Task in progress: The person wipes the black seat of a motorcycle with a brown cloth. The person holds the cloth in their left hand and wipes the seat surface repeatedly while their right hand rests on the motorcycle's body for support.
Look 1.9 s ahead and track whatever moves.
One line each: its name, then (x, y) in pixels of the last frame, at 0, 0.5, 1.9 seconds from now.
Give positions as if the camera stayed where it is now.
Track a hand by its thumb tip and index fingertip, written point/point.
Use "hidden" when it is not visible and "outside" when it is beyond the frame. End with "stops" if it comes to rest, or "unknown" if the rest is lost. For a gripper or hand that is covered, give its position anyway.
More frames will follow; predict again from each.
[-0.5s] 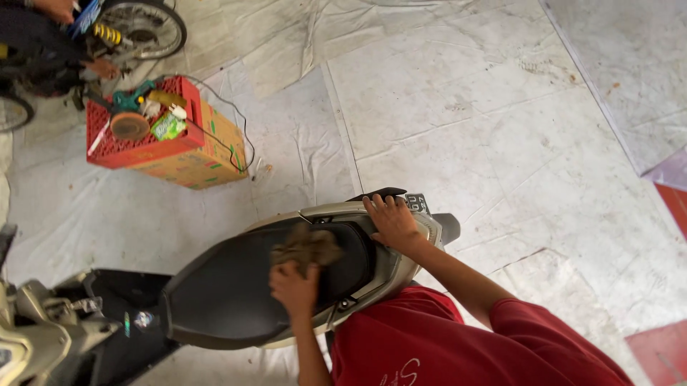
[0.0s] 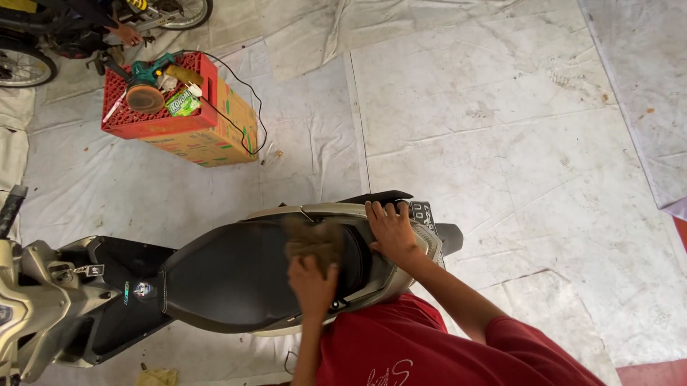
brown wiping cloth: (315, 242) (270, 240) (260, 256)
left hand: (328, 264)/(302, 254) (289, 251)/(266, 255) (282, 263)/(260, 271)
right hand: (372, 250)/(371, 201) (376, 248)/(367, 207) (376, 230)/(368, 219)

